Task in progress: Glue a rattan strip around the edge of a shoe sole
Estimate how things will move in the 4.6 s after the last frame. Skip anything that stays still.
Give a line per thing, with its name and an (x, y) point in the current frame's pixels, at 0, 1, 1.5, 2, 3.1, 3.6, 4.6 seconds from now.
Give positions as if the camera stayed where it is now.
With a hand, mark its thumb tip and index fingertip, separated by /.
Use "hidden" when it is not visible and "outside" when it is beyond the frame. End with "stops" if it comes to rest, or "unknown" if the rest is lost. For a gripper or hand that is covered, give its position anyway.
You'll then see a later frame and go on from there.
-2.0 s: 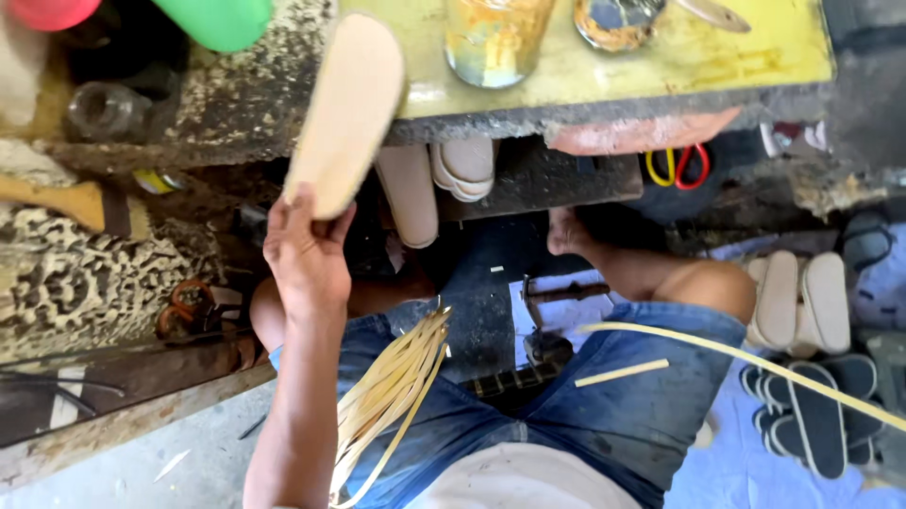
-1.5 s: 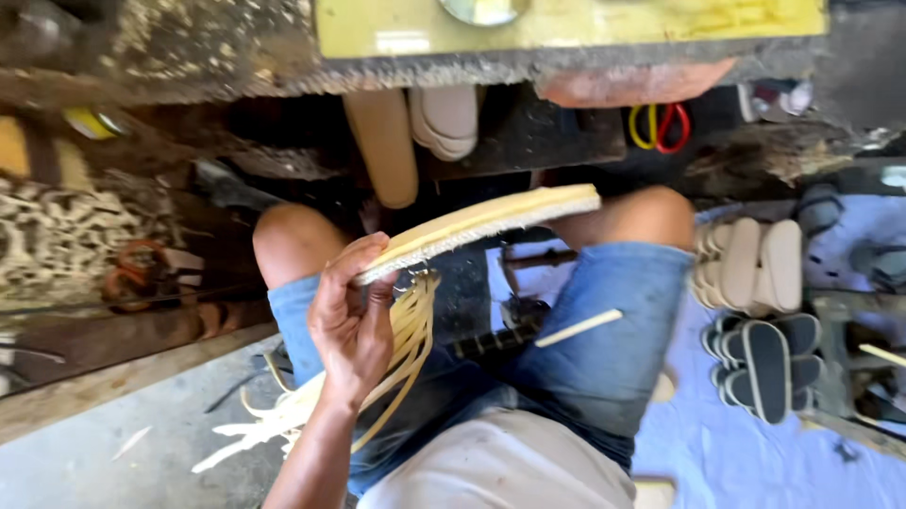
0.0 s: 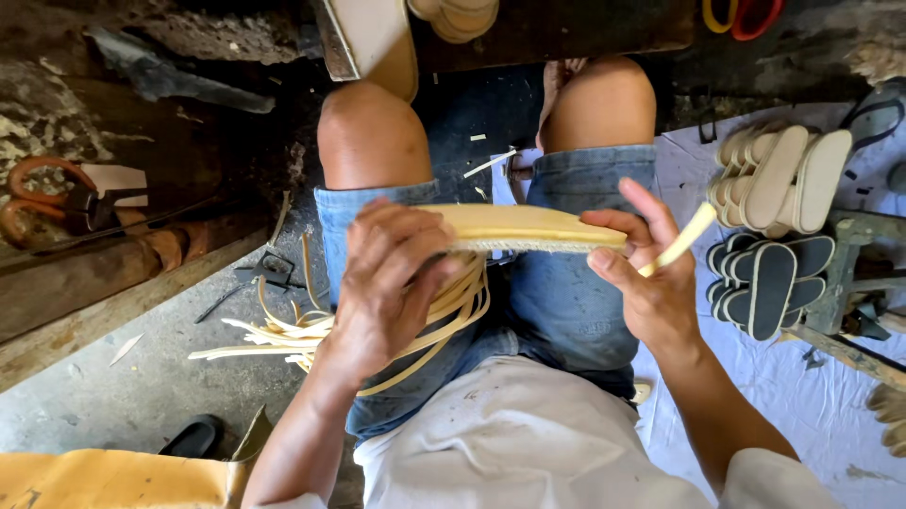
beige shoe sole: (507, 228) (489, 254) (465, 256) (450, 252) (433, 259) stops
long single rattan strip: (682, 238) (627, 267) (513, 238) (483, 239) (458, 263) stops
left hand: (459, 261)/(457, 241) (443, 270)/(449, 265) (437, 280)/(408, 265) (426, 271)/(427, 269) (410, 286)/(414, 274) (421, 287)/(413, 279) (426, 288)/(423, 275)
right hand: (593, 256)/(629, 186) (670, 277)/(638, 267) (539, 252)/(508, 222) (497, 247)/(481, 227) (475, 263)/(450, 250) (470, 263)/(448, 254) (477, 255)/(446, 252)

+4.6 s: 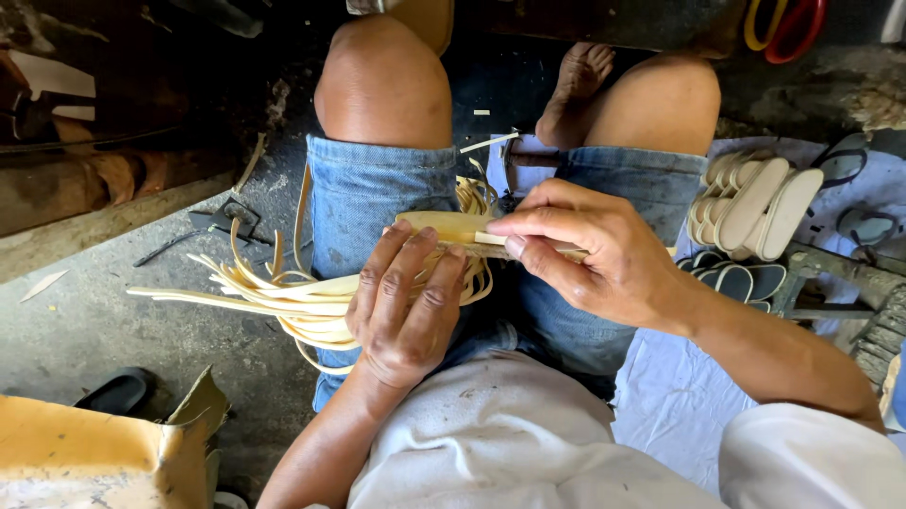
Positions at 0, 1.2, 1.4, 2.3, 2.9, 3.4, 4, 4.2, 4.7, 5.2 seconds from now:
beige shoe sole: (474, 230) (470, 235) (472, 236) (485, 244) (482, 253) (491, 248) (493, 248) (503, 247) (513, 247) (514, 248)
long single rattan strip: (503, 240) (494, 244) (496, 246) (496, 244) (493, 263) (498, 255) (501, 258) (511, 258) (519, 258) (519, 259)
left hand: (459, 267)/(458, 251) (461, 260)/(451, 256) (466, 265)/(474, 248) (488, 266)/(480, 231) (480, 271)/(477, 255) (489, 273)/(481, 248) (486, 269)/(483, 255) (500, 266)/(500, 257) (503, 267)/(506, 249) (505, 268)/(507, 250)
right hand: (521, 238)/(488, 229) (506, 247)/(483, 236) (505, 246)/(484, 235) (517, 249)/(497, 234) (504, 262)/(484, 257) (522, 258)/(504, 245) (519, 263)/(505, 254) (517, 265)/(506, 255) (539, 260)/(525, 250) (540, 267)/(527, 258)

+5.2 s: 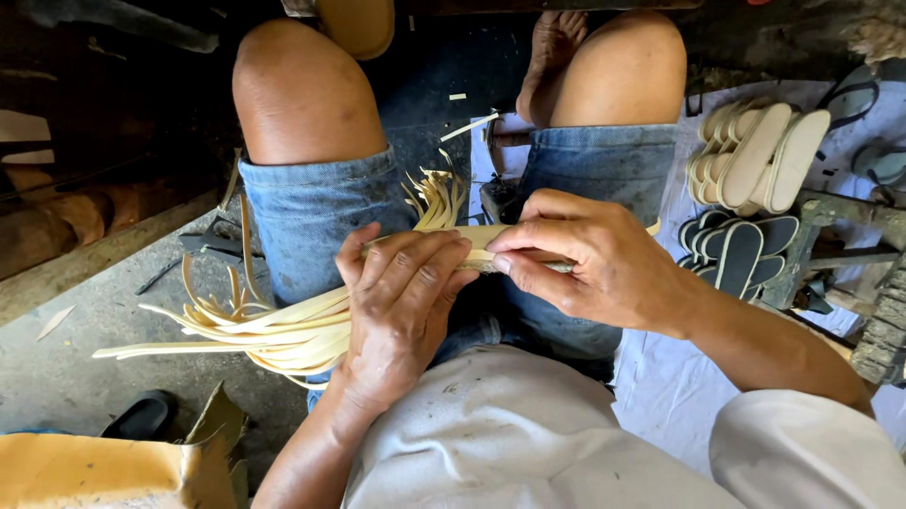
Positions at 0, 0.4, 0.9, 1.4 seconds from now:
long single rattan strip: (483, 256) (479, 255) (503, 258) (501, 260)
left hand: (470, 266)/(468, 248) (461, 267)/(453, 253) (501, 276)/(489, 258) (498, 274)/(489, 252)
right hand: (504, 262)/(491, 253) (498, 255)/(486, 248) (525, 265)/(514, 250) (522, 267)/(510, 257)

